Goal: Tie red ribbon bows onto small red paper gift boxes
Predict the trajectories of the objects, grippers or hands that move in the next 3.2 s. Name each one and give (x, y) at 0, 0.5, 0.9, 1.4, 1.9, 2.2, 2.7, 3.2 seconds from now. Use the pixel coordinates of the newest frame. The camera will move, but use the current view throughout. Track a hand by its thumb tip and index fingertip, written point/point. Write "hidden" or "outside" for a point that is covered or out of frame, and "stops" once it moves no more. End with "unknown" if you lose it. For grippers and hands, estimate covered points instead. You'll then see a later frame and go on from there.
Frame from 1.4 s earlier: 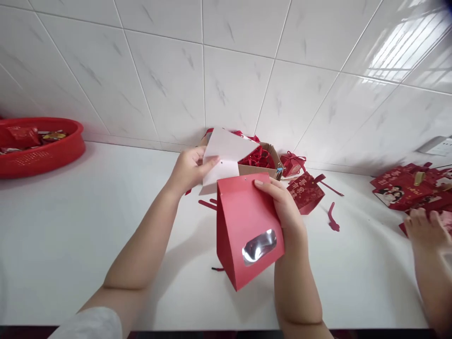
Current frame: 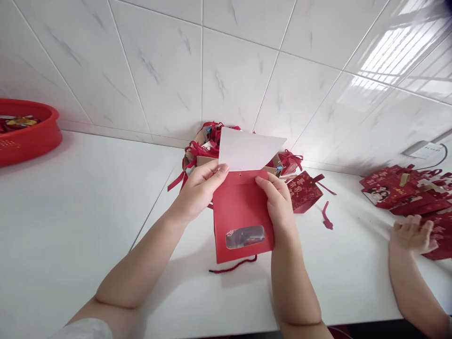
red paper gift box with clear window: (243, 216) (239, 217) (240, 219) (243, 215) (237, 213) stops
white folded card with wedding couple print: (247, 152) (241, 167) (248, 184) (243, 195) (238, 197) stops
left hand: (233, 166)/(241, 168) (235, 173)/(240, 174) (219, 175)/(240, 176) (241, 182)/(236, 177) (239, 184)/(234, 178) stops
right hand: (257, 177)/(252, 178) (253, 177)/(248, 181) (255, 179)/(248, 180) (255, 182)/(251, 178) (247, 180)/(255, 186) (257, 177)/(255, 184) (251, 179)/(252, 180) (247, 180)/(251, 181)

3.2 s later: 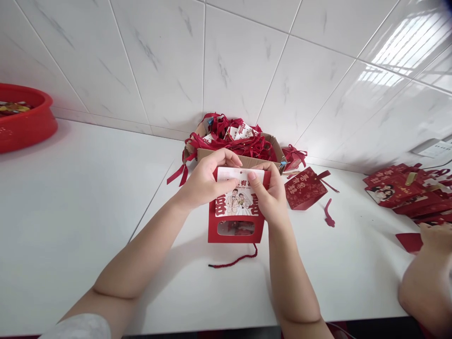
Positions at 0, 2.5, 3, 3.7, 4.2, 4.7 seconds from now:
red paper gift box with clear window: (237, 206) hidden hidden (213, 198) (231, 214) (235, 204)
white folded card with wedding couple print: (239, 192) hidden hidden (214, 187) (234, 202) (238, 191)
dark red ribbon strap: hidden (234, 193) (239, 196) (252, 178) (240, 159) (248, 160)
right hand: (250, 173)/(254, 175) (234, 190)/(232, 186) (252, 205)/(249, 203) (255, 185)/(252, 185) (249, 177)/(247, 175) (253, 173)/(255, 169)

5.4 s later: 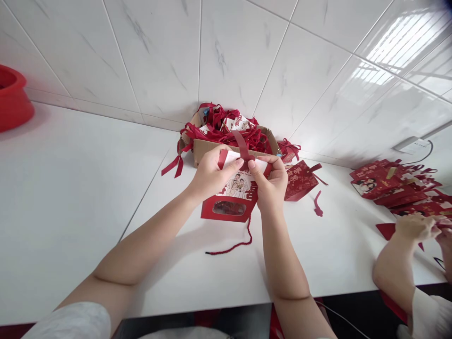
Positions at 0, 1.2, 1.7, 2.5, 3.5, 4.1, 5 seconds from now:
red paper gift box with clear window: (233, 188) (232, 190) (232, 191) (231, 191) (241, 183) (255, 171) (270, 161)
white folded card with wedding couple print: (237, 178) (238, 180) (238, 180) (237, 181) (239, 177) (254, 168) (270, 169)
dark red ribbon strap: (242, 146) (245, 148) (248, 148) (248, 147) (241, 147) (229, 191) (237, 230)
left hand: (247, 161)/(236, 164) (246, 157)/(232, 165) (250, 161)/(230, 167) (249, 161)/(230, 168) (224, 147)/(222, 133) (227, 184)/(245, 183) (232, 215)/(249, 230)
right hand: (251, 162)/(258, 161) (254, 164)/(259, 163) (253, 165)/(259, 163) (252, 165)/(258, 163) (248, 180)/(252, 178) (254, 193)/(250, 201) (276, 210)/(258, 214)

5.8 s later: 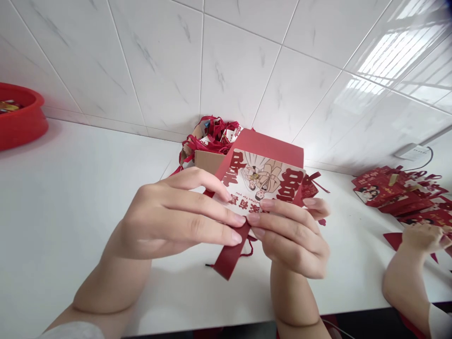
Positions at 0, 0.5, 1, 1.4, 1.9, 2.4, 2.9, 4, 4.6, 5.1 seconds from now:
red paper gift box with clear window: (263, 172) (236, 199) (231, 207) (230, 205) (229, 204) (229, 204) (229, 204) (139, 163) (172, 177) (209, 192)
white folded card with wedding couple print: (260, 185) (236, 194) (234, 197) (234, 195) (233, 194) (233, 194) (233, 193) (132, 149) (171, 162) (217, 181)
dark red ribbon strap: (231, 252) (247, 171) (242, 167) (242, 166) (241, 165) (241, 165) (241, 165) (114, 114) (170, 130) (225, 153)
small gold pin fastener: hidden hidden hidden hidden hidden hidden hidden (210, 183) (217, 174) (243, 173)
left hand: (223, 233)/(243, 245) (237, 185)/(240, 165) (242, 174)/(238, 170) (242, 177)/(238, 175) (241, 177)/(235, 177) (242, 176)/(235, 177) (241, 177)/(235, 176) (125, 136)/(115, 127) (172, 143)/(167, 139) (222, 164)/(220, 164)
right hand: (271, 231)/(253, 237) (249, 186)/(255, 186) (244, 178)/(249, 179) (244, 176)/(250, 178) (243, 176)/(249, 178) (244, 176)/(249, 177) (243, 176)/(248, 178) (211, 186)/(209, 186) (216, 175)/(217, 175) (237, 178)/(244, 174)

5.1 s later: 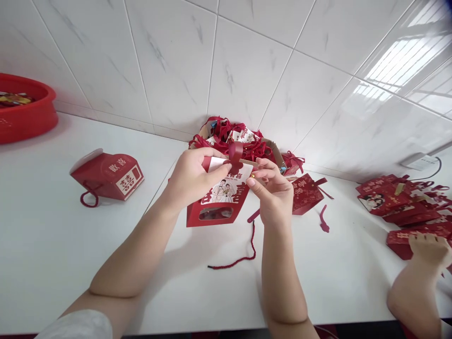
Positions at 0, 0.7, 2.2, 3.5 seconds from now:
red paper gift box with clear window: (218, 193) (222, 201) (228, 165) (233, 175)
white folded card with wedding couple print: (226, 183) (229, 190) (237, 166) (239, 172)
dark red ribbon strap: (235, 155) (242, 159) (258, 222) (252, 212)
small gold pin fastener: (253, 176) (243, 177) (249, 194) hidden
left hand: (232, 166)/(229, 166) (238, 172)/(237, 170) (234, 203)/(247, 212) (237, 196)/(251, 198)
right hand: (246, 181)/(254, 177) (237, 181)/(244, 178) (257, 206)/(255, 196) (254, 197)/(250, 201)

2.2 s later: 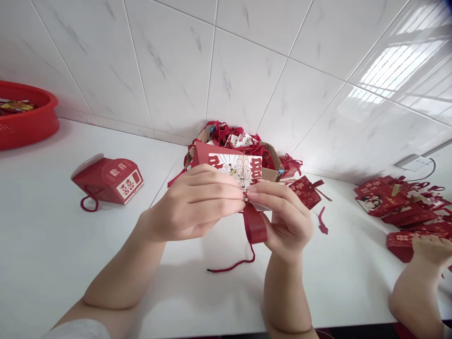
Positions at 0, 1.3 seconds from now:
red paper gift box with clear window: (226, 169) (230, 178)
dark red ribbon strap: (254, 223) (249, 215)
left hand: (232, 205)/(244, 214) (234, 198)/(247, 201)
right hand: (254, 208)/(251, 199) (251, 200)/(247, 203)

